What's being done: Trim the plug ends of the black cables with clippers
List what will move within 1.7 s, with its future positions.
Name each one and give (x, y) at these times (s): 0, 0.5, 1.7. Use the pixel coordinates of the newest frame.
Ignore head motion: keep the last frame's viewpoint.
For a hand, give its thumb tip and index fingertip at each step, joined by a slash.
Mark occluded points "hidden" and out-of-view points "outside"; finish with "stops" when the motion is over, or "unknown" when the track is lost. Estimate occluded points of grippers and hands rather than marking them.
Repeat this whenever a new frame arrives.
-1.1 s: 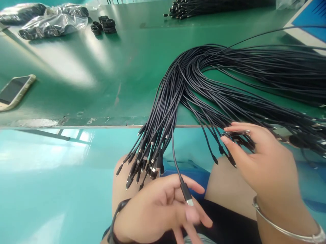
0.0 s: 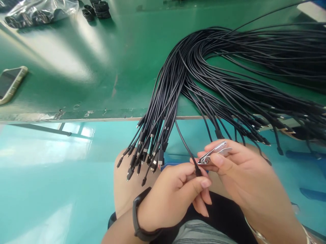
metal nail clippers: (213, 153) (214, 160) (238, 139)
bundle of black cables: (199, 45) (199, 45) (231, 30)
left hand: (209, 177)/(206, 192) (213, 176)/(200, 185) (170, 129)/(156, 116)
right hand: (209, 152)/(206, 152) (207, 160)/(206, 160) (241, 139)/(232, 136)

